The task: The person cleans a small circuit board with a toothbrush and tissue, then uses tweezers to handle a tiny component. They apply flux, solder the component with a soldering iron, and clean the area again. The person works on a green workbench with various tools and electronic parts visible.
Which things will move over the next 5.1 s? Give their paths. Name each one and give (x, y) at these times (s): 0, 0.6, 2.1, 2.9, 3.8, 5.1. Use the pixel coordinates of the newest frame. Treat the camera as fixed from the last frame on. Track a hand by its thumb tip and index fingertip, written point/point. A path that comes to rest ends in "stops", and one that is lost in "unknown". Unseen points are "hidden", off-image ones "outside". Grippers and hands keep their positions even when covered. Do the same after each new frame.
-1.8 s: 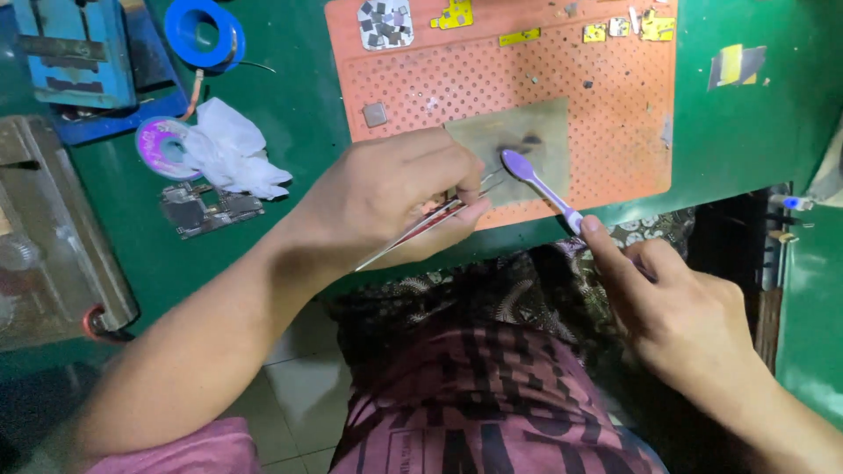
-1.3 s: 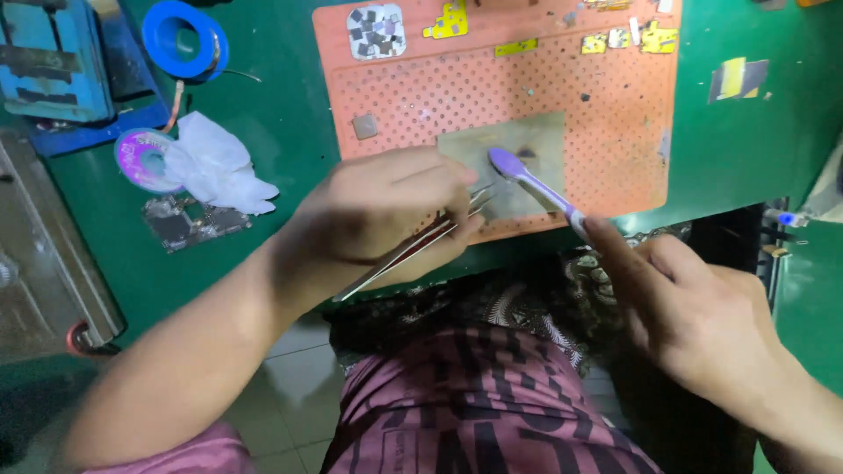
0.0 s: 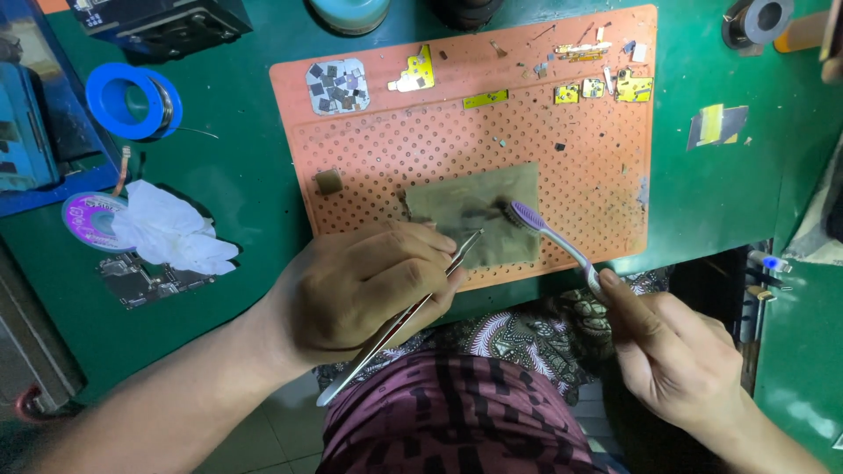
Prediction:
purple and white toothbrush: (585, 265) (535, 278) (550, 252) outside (809, 173) (809, 173)
metal tweezers: (402, 319) (398, 320) (381, 319) (443, 368) (600, 313) (724, 336)
white tissue: (171, 230) (171, 230) (171, 230) (171, 230) (156, 224) (486, 232)
left hand: (465, 278)/(435, 285) (461, 279)/(439, 281) (435, 269)/(409, 298) (479, 336)/(473, 344) (205, 252)/(175, 219) (521, 277)/(510, 273)
right hand: (619, 308)/(611, 277) (578, 346)/(565, 295) (591, 325)/(588, 271) (812, 188)/outside (609, 338)/(590, 291) (748, 347)/(683, 306)

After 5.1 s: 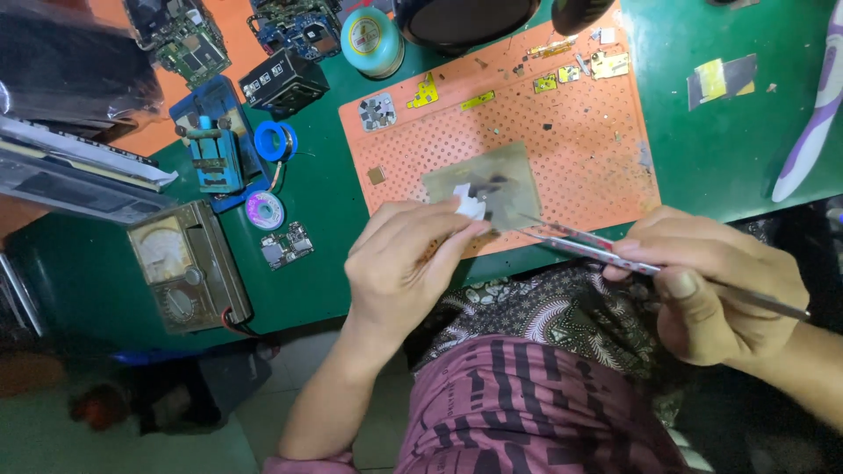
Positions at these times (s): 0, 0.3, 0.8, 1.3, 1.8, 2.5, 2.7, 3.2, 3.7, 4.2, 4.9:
metal tweezers: (659, 270) (670, 229) (627, 222) (567, 253) (561, 247) (519, 261) (512, 274) (519, 264) (514, 263) (513, 263) (556, 250)
white tissue: (469, 203) (486, 186) (474, 200) (439, 201) (433, 203) (393, 211) (392, 215) (403, 222) (418, 231) (417, 231) (435, 215)
tiny electronic component: hidden hidden hidden (479, 199) (481, 201) (467, 219) stops
left hand: (483, 230)/(469, 225) (483, 227)/(500, 196) (460, 218)/(471, 199) (438, 214)/(444, 197) (433, 214)/(439, 200) (394, 218)/(390, 204) (393, 222)/(390, 207) (407, 232)/(405, 218) (422, 242)/(425, 227) (421, 242)/(424, 227) (442, 230)/(442, 230)
right hand: (673, 275)/(626, 248) (684, 229)/(643, 209) (612, 230)/(614, 199) (546, 249)/(539, 244) (542, 251)/(528, 244) (534, 280)/(511, 268) (518, 282)/(497, 283) (528, 287)/(512, 272) (532, 288)/(506, 271) (533, 287)/(504, 273) (554, 271)/(546, 254)

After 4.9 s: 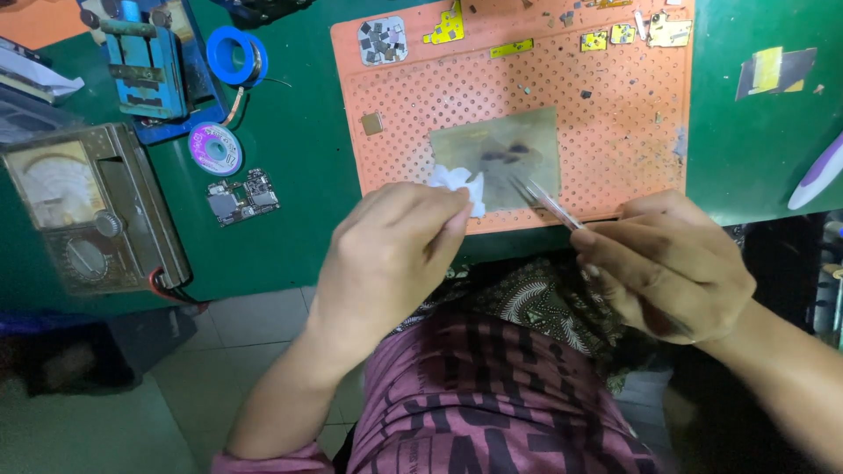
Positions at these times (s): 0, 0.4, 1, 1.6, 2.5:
metal tweezers: (593, 245) (606, 250) (603, 261) (597, 266) (532, 260)
white tissue: (457, 188) (461, 191) (450, 225) (450, 214) (369, 223)
left hand: (460, 207)/(461, 206) (465, 210)/(467, 200) (438, 254)/(453, 247) (439, 238)/(456, 250) (369, 248)/(380, 244)
right hand: (588, 267)/(580, 248) (593, 267)/(588, 242) (586, 273)/(583, 251) (582, 279)/(573, 252) (535, 283)/(522, 261)

